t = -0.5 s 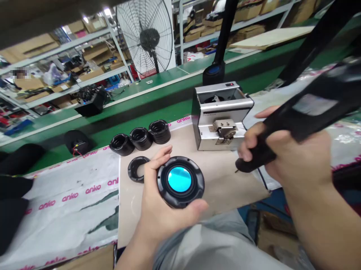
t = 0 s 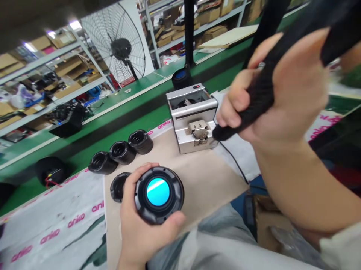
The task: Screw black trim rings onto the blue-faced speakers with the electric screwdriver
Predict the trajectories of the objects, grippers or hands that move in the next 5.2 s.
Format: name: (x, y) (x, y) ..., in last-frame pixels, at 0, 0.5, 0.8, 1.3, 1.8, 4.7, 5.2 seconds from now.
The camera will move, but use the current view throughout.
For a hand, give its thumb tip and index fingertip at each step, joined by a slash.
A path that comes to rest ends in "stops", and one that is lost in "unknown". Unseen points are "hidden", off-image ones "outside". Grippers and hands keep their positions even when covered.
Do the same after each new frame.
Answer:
black electric screwdriver: (276, 79) (220, 54) (216, 57) (210, 58) (210, 60) hidden (209, 78)
blue-faced black speaker: (159, 194) (172, 179) stops
black trim ring: (159, 195) (172, 180) stops
left hand: (187, 203)/(151, 166) (197, 191)/(164, 156) (192, 190)/(166, 155) (192, 191)/(166, 155) (193, 191)/(165, 155) (199, 195)/(164, 155) (199, 194)/(163, 155)

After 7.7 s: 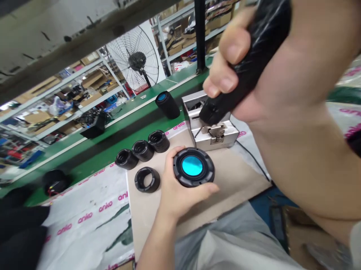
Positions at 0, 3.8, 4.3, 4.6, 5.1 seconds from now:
black electric screwdriver: (251, 60) hidden hidden (153, 206) (168, 195)
blue-faced black speaker: hidden (88, 100) (96, 245) (91, 254) (95, 259)
short stack of black trim rings: (147, 179) (147, 179) (147, 179) (148, 182) (160, 173)
left hand: (224, 188)/(182, 150) (100, 86)/(41, 73) (103, 245)/(30, 260) (110, 248)/(49, 264) (112, 262)/(70, 243)

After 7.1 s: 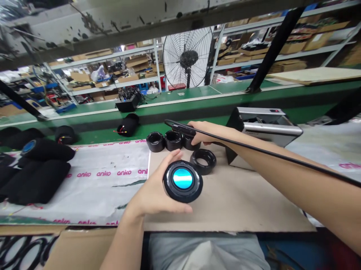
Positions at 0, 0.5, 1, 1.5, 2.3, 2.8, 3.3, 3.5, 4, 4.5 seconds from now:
black electric screwdriver: (185, 130) (206, 164) (216, 158) (219, 157) (214, 156) (216, 158) (325, 108) outside outside outside
blue-faced black speaker: (183, 181) (194, 185) (197, 176) (197, 175) (198, 176) (198, 176) (225, 189) (267, 189) (265, 178) (267, 179)
black trim ring: (191, 138) (196, 180) (197, 176) (198, 175) (198, 176) (198, 176) (224, 190) (265, 190) (262, 180) (265, 180)
left hand: (195, 216)/(179, 151) (215, 203)/(200, 167) (226, 206)/(189, 154) (224, 207)/(188, 153) (222, 204)/(188, 153) (229, 206)/(192, 156) (249, 211)/(218, 162) (309, 228)/(258, 165) (311, 213)/(260, 159) (316, 213)/(260, 159)
right hand: (188, 140)/(188, 133) (210, 185)/(192, 161) (202, 191)/(193, 149) (204, 189)/(199, 151) (208, 193)/(196, 164) (204, 190)/(193, 158) unknown

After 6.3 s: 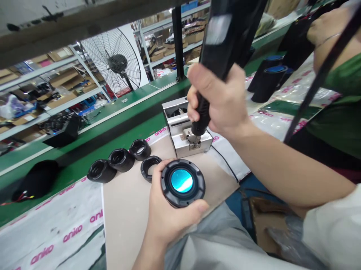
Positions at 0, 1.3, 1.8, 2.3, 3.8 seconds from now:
black electric screwdriver: (214, 60) hidden hidden (215, 76) hidden
blue-faced black speaker: (183, 182) (179, 180) (173, 189) (181, 180) (182, 183)
black trim ring: (183, 183) (179, 181) (173, 190) (181, 180) (182, 183)
left hand: (209, 199)/(173, 162) (220, 223)/(173, 159) (219, 218)/(176, 166) (213, 206)/(172, 160) (220, 212)/(183, 166)

